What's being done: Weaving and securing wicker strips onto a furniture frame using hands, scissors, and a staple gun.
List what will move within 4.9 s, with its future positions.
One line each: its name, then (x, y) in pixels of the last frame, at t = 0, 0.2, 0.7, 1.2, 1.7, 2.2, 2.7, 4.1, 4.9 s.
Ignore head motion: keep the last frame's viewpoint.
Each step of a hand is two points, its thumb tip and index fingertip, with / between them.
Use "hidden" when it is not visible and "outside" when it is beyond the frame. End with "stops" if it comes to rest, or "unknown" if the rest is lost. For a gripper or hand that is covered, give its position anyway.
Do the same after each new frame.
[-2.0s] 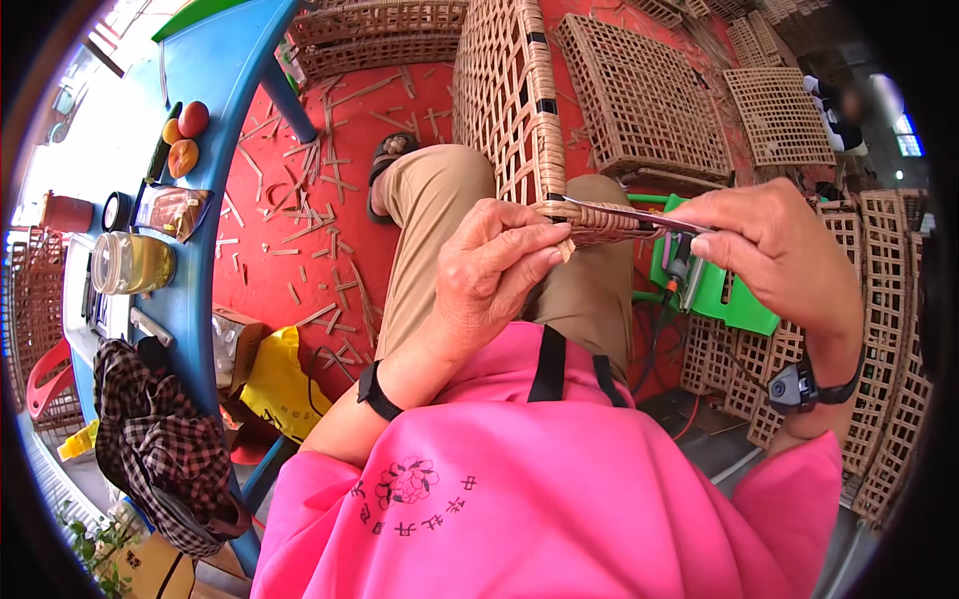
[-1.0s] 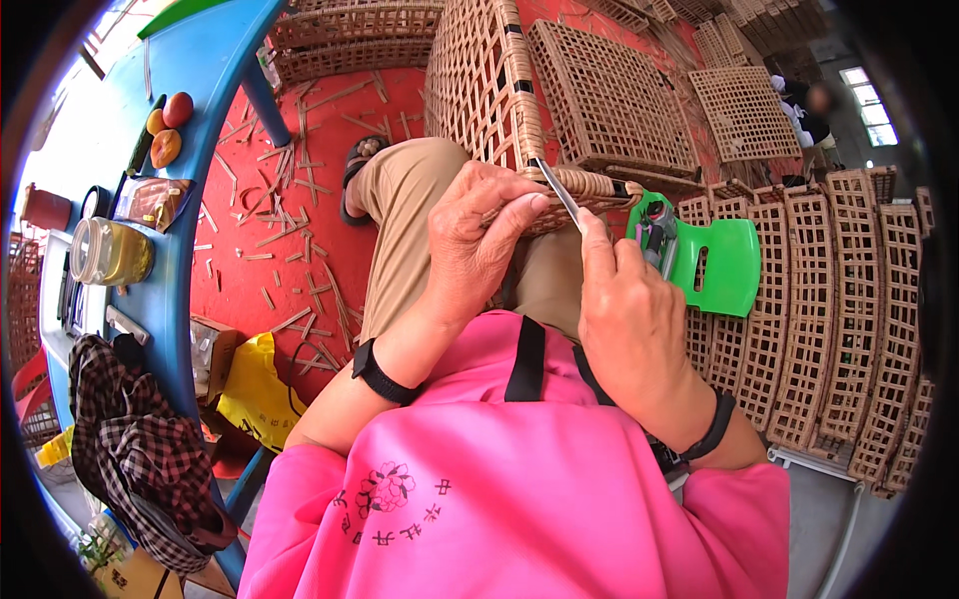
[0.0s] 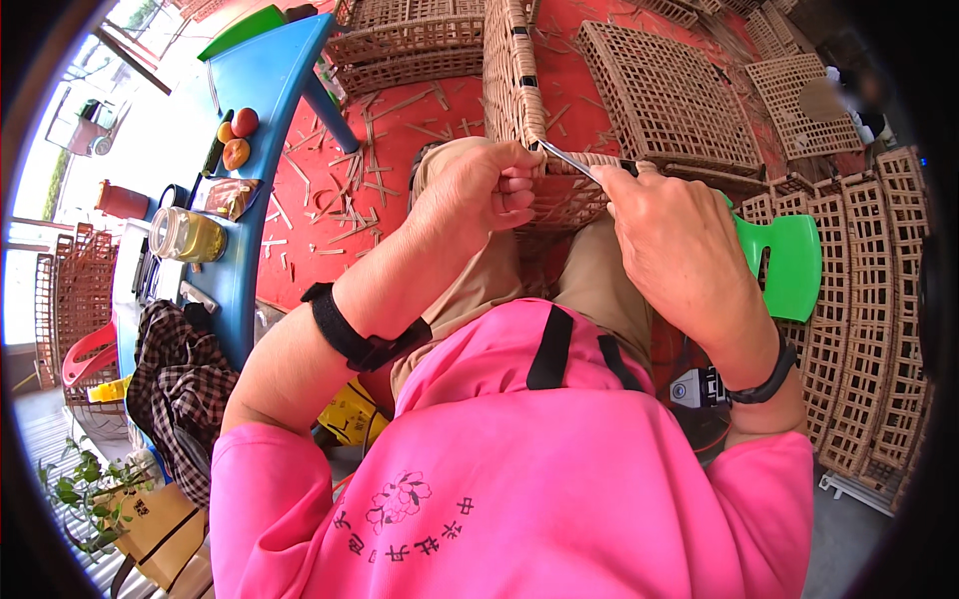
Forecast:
metal scissors: (584, 169) (582, 168) (584, 168) (585, 166) (587, 170) (592, 171) (598, 169) stops
left hand: (529, 154)/(529, 161) (531, 154)/(528, 162) (538, 169)/(520, 142) (551, 160)/(529, 144) (552, 172)/(518, 152) (552, 180)/(541, 176) (532, 171)/(532, 188) (543, 180)/(523, 195) (549, 170)/(534, 182)
right hand: (626, 198)/(613, 174) (626, 199)/(612, 174) (636, 207)/(633, 202) (633, 203)/(631, 196) (635, 203)/(632, 196) (635, 193)/(629, 185) (635, 192)/(620, 169) (638, 201)/(624, 179) (631, 200)/(627, 180)

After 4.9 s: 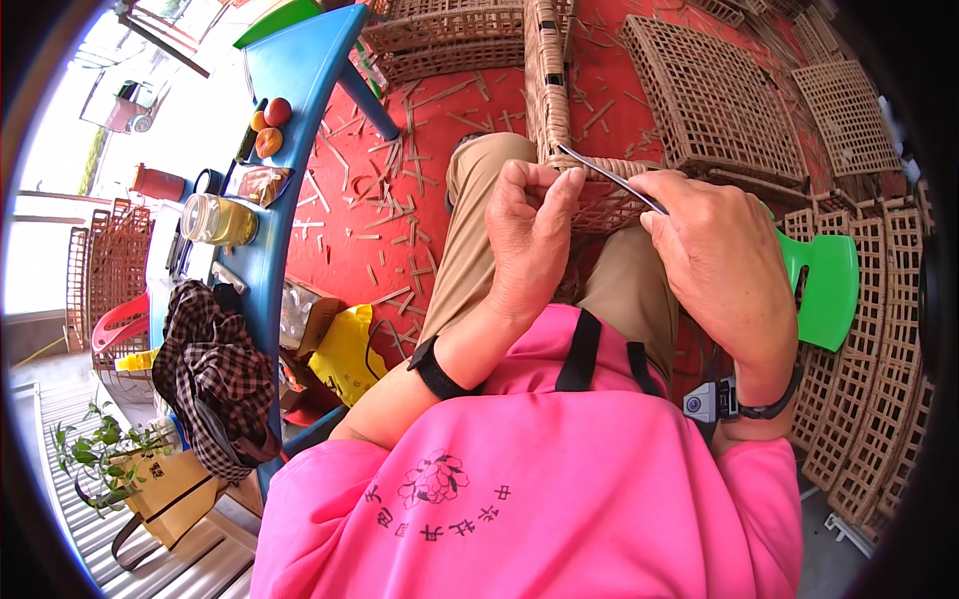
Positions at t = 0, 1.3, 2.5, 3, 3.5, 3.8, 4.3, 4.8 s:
metal scissors: (623, 184) (616, 188) (629, 190) (639, 196) (640, 177) (630, 162) (605, 178) (590, 171)
woven wicker furniture frame: (550, 102) (546, 103) (542, 104) (542, 103) (533, 101) (529, 100) (528, 101) (520, 91)
left hand: (573, 174)/(557, 185) (565, 182)/(553, 153) (569, 185)/(542, 162) (568, 176)/(545, 158) (577, 184)/(554, 157) (585, 189)/(555, 160) (586, 183)/(557, 157) (584, 165)/(557, 149)
right hand: (654, 213)/(651, 191) (647, 227)/(644, 204) (661, 217)/(648, 186) (675, 233)/(664, 203) (684, 198)/(670, 183) (679, 172)/(668, 169) (646, 214)/(644, 200) (629, 221)/(631, 216)

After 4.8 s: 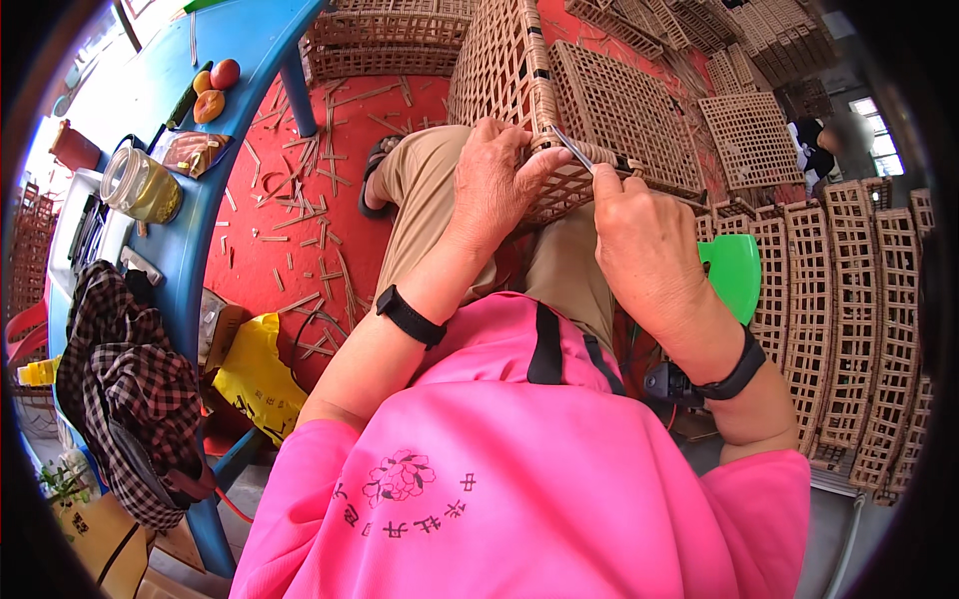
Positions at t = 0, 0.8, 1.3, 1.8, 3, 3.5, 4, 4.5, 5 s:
metal scissors: (581, 157) (692, 187) (682, 201) (626, 174) (618, 141) (592, 155) (587, 141) (601, 133) (608, 128)
woven wicker furniture frame: (509, 84) (526, 96) (539, 91) (534, 86) (519, 85) (514, 84) (516, 78) (523, 72) (527, 74)
left hand: (560, 156)/(529, 142) (552, 150)/(526, 153) (547, 153)/(525, 137) (546, 145)/(531, 129) (554, 153)/(537, 140) (556, 153)/(537, 133) (550, 152)/(541, 127) (551, 155)/(548, 127) (509, 144)/(544, 128)
right hand: (613, 201)/(615, 196) (698, 219)/(693, 192) (691, 238)/(683, 222) (644, 203)/(637, 174) (666, 162)/(647, 136) (628, 195)/(620, 165) (637, 186)/(619, 154) (650, 157)/(630, 136) (649, 140)/(629, 121)

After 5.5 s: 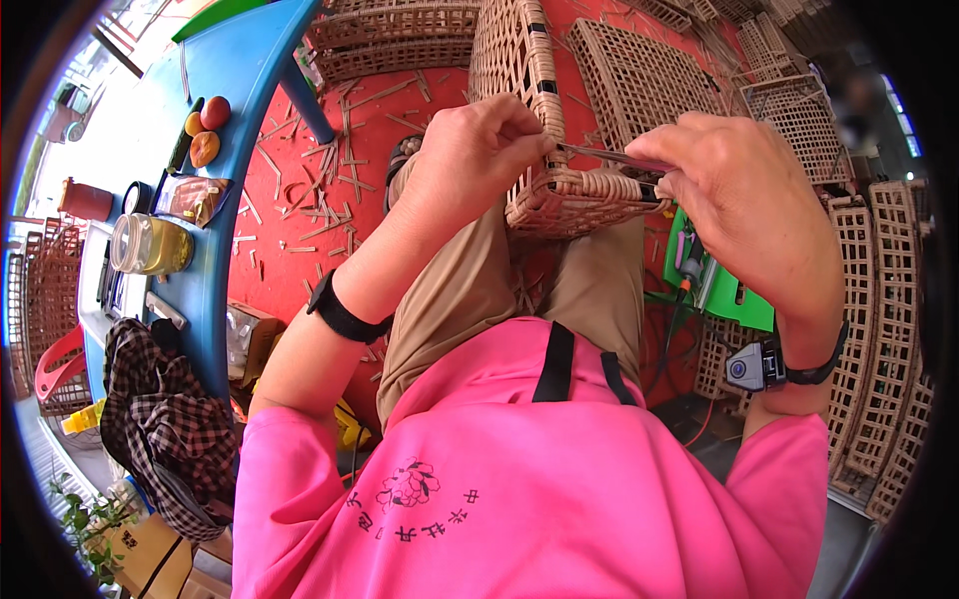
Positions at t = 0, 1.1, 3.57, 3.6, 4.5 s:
metal scissors: (629, 159) (674, 185) (684, 255) stops
woven wicker furniture frame: (524, 87) (539, 89) (535, 114) stops
left hand: (541, 141)/(528, 133) (541, 139)/(536, 118) (557, 216)/(528, 181) (558, 215)/(528, 180) (558, 183)/(533, 177)
right hand: (676, 174)/(653, 148) (701, 206)/(684, 171) (672, 267)/(675, 253) stops

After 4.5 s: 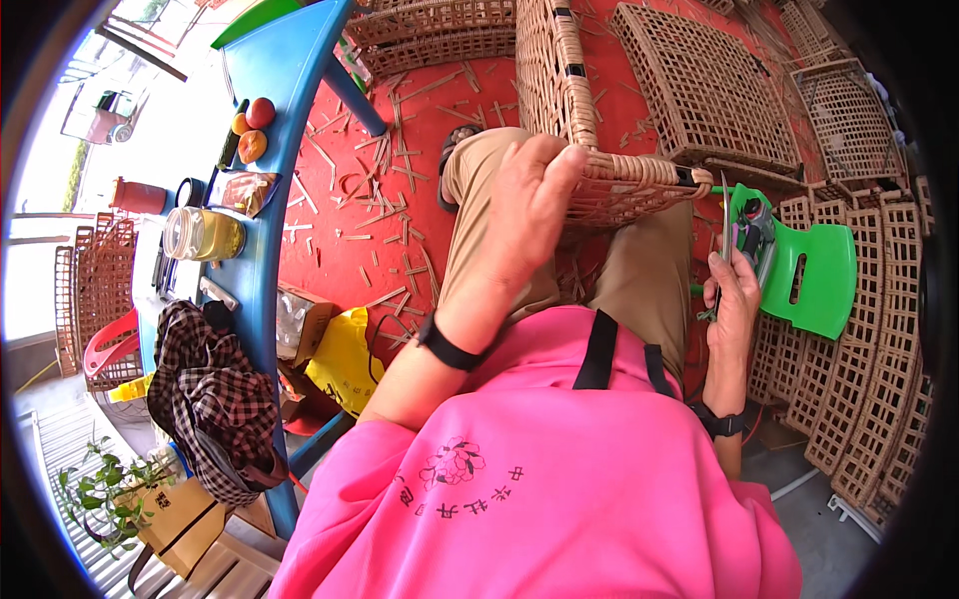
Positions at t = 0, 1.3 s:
metal scissors: (727, 240) (763, 280)
woven wicker furniture frame: (559, 96) (589, 80)
left hand: (588, 167)/(566, 163) (481, 136)/(506, 134)
right hand: (713, 255)/(717, 241) (746, 297)/(755, 293)

